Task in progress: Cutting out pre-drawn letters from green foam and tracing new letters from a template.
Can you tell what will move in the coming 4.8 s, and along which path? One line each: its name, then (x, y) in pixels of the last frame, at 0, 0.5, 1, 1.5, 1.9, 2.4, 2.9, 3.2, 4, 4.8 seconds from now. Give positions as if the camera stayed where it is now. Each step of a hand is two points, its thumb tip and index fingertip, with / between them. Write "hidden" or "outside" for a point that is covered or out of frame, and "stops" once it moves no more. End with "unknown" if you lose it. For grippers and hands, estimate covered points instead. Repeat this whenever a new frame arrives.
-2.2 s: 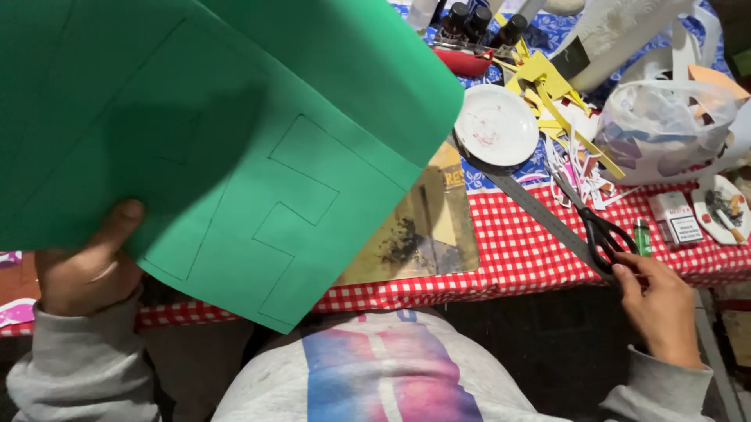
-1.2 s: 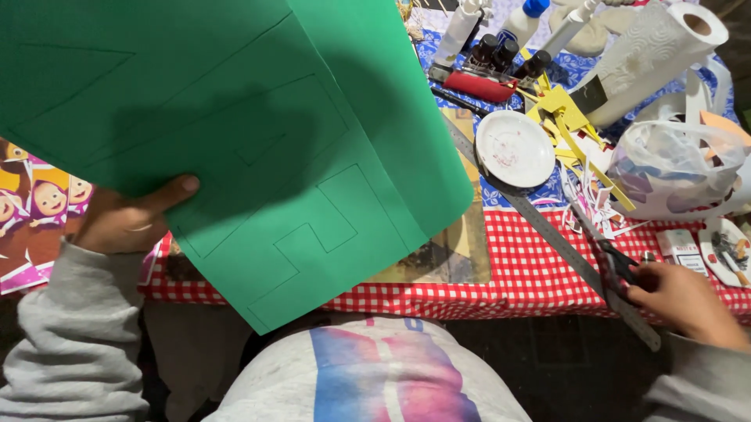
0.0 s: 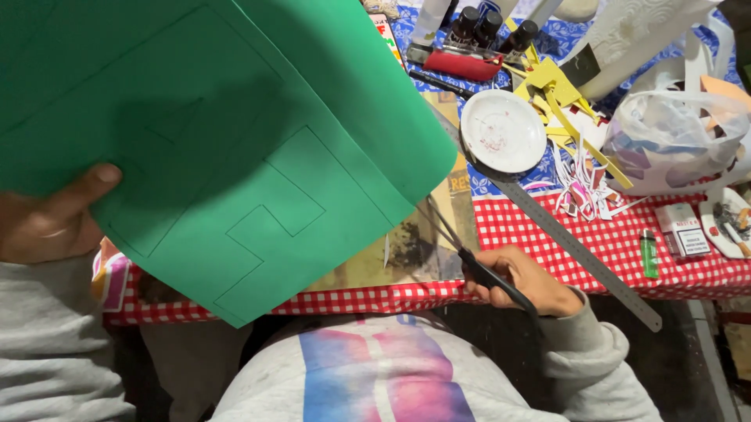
green foam sheet with drawn letters: (159, 126) (160, 129) (161, 130) (170, 137) (177, 155) (175, 158) (173, 157) (176, 160) (182, 153) (184, 147)
plain green foam sheet: (356, 88) (353, 91) (350, 93) (343, 92) (329, 90) (330, 83) (324, 79) (333, 84) (351, 57) (343, 49)
black-handled scissors: (472, 260) (447, 247) (442, 247) (440, 249) (437, 269) (424, 267) (415, 263) (434, 277) (403, 265) (402, 239)
right hand: (487, 298)/(476, 291) (460, 289)/(447, 279) (444, 290)/(455, 287) (436, 281)/(449, 289) (441, 299)/(444, 292) (421, 292)/(437, 288) (410, 293)/(421, 292) (447, 323)/(443, 324) (392, 294)/(405, 283) (397, 287)/(396, 269)

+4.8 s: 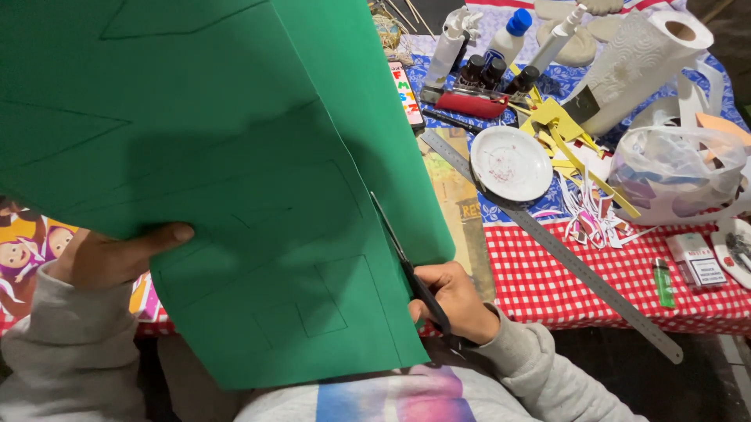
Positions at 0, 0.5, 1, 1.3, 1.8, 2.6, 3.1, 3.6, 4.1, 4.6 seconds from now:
green foam sheet with drawn letters: (223, 182) (235, 184) (251, 185) (256, 179) (263, 179) (274, 182) (284, 180) (290, 176) stops
plain green foam sheet: (364, 105) (377, 103) (400, 103) (418, 103) (431, 104) (471, 102) (480, 94) (492, 83) (502, 80) (498, 76)
black-handled scissors: (411, 272) (410, 271) (409, 260) (408, 243) (412, 226) (423, 200) (430, 176) (438, 146) (440, 128) (442, 111)
left hand: (184, 232)/(187, 186) (197, 237)/(202, 202) (204, 237)/(209, 208) (215, 231)/(228, 190) (223, 233)/(239, 189) (237, 233)/(251, 184) (241, 232)/(253, 189) stops
right hand: (405, 316)/(404, 301) (407, 320)/(415, 304) (409, 313)/(416, 293) (417, 301)/(411, 284) (423, 289)/(408, 275) (425, 258)/(403, 245) (434, 236)/(417, 233) (432, 203)/(436, 218) (439, 190)/(435, 208) (446, 162)/(429, 187)

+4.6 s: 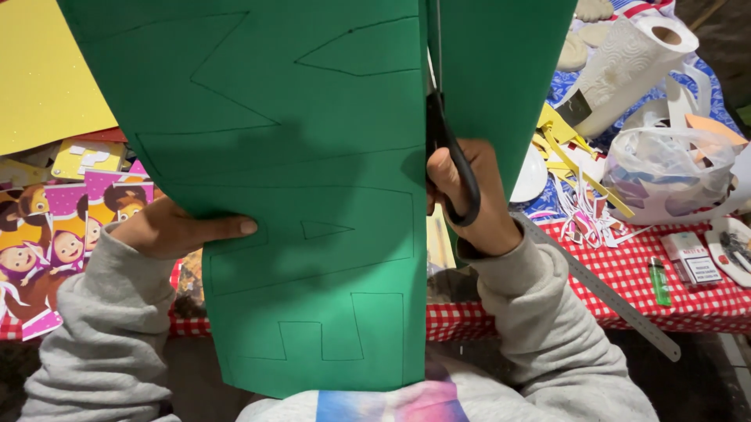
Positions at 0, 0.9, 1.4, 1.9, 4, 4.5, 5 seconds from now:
green foam sheet with drawn letters: (291, 176) (286, 171) (252, 178) (154, 230) (220, 183) (224, 178) (315, 181)
plain green foam sheet: (493, 76) (475, 55) hidden hidden hidden hidden hidden
green foam offcut strip: hidden hidden (401, 103) (401, 103) hidden (615, 103) (615, 103)
black-handled scissors: (435, 108) (420, 76) (467, 121) (459, 234) (440, 237) stops
left hand: (247, 228)/(259, 193) (243, 227)/(257, 183) (216, 227)/(226, 190) (72, 295)/(66, 271) (224, 234)/(219, 213) (235, 238)/(231, 223) (245, 256)/(245, 229)
right hand: (439, 156)/(426, 183) (421, 126)/(420, 156) (461, 170)/(472, 170) (490, 276)/(495, 247) unknown

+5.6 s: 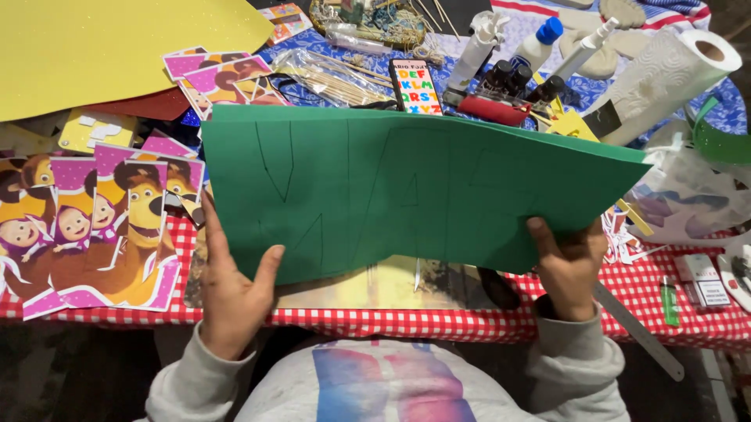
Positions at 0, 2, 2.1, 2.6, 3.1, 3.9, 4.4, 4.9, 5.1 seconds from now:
green foam sheet with drawn letters: (393, 193) (162, 59) stops
plain green foam sheet: (393, 116) (380, 185) (384, 186) (573, 163) (627, 180) (658, 180) (615, 175) (566, 170) (440, 201)
small white paper scrap: (418, 277) (418, 277) (418, 277) (418, 277) (408, 263) hidden hidden hidden hidden
right hand: (532, 220)/(553, 199) (514, 180)/(542, 149) (515, 180)/(540, 148) (642, 189)/(656, 164) (677, 244)/(687, 222) (741, 289)/(747, 263) unknown

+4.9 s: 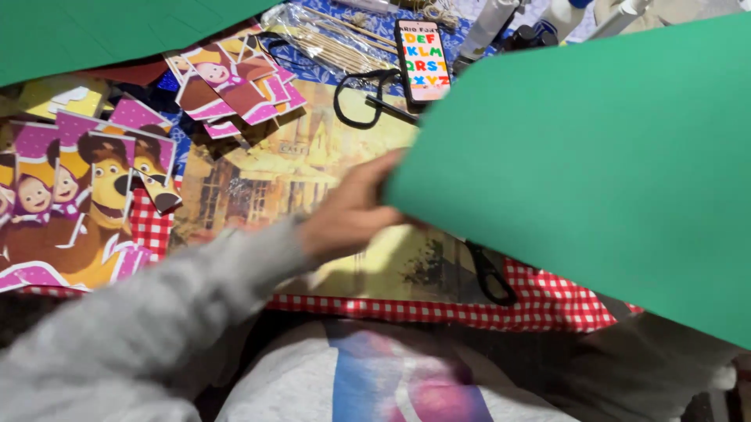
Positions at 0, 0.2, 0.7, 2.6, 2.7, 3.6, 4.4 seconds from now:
plain green foam sheet: (598, 170) (450, 202) (364, 233) (352, 233) stops
cartoon-printed paper letter Z template: hidden hidden hidden hidden (243, 84) (278, 236) (298, 243)
left hand: (410, 212)/(440, 169) (217, 234)/(258, 188) (234, 258)/(195, 206) unknown
right hand: (745, 234)/(747, 212) (641, 229)/(642, 205) (503, 223)/(514, 191) (476, 240)/(473, 210) (473, 239)/(471, 211) (401, 282)/(402, 235) (388, 294)/(389, 248)

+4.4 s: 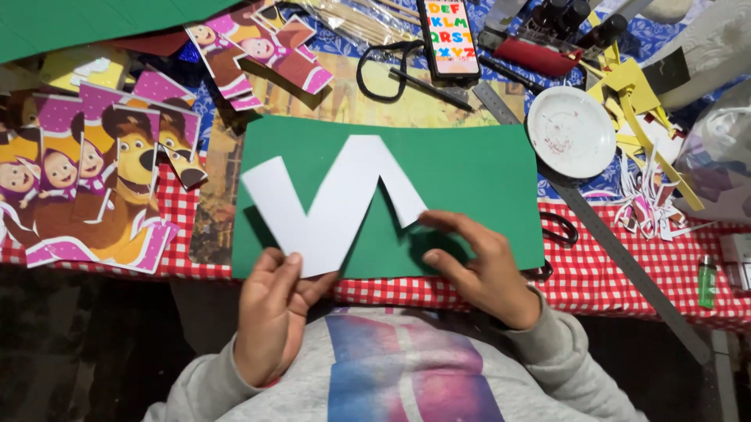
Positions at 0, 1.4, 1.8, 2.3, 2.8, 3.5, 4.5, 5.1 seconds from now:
plain green foam sheet: (390, 202) (390, 202) (390, 202) (390, 202) (390, 202) (390, 202) (386, 173) (390, 165)
cartoon-printed paper letter Z template: (334, 205) (328, 210) (314, 196) (310, 190) (298, 183) (294, 185) (301, 152) (307, 160)
left hand: (288, 254)/(294, 250) (303, 281)/(301, 241) (304, 280)/(299, 238) (302, 265)/(299, 237) (383, 252)/(355, 190) (378, 251)/(332, 184) (367, 204)/(344, 153) (348, 199)/(345, 157)
right hand: (426, 255)/(428, 210) (361, 189)/(372, 157) (340, 153)/(345, 124) (326, 135)/(331, 123) (320, 130)/(328, 119) (318, 131)/(326, 124) (359, 109)/(357, 89) (405, 224)/(403, 174)

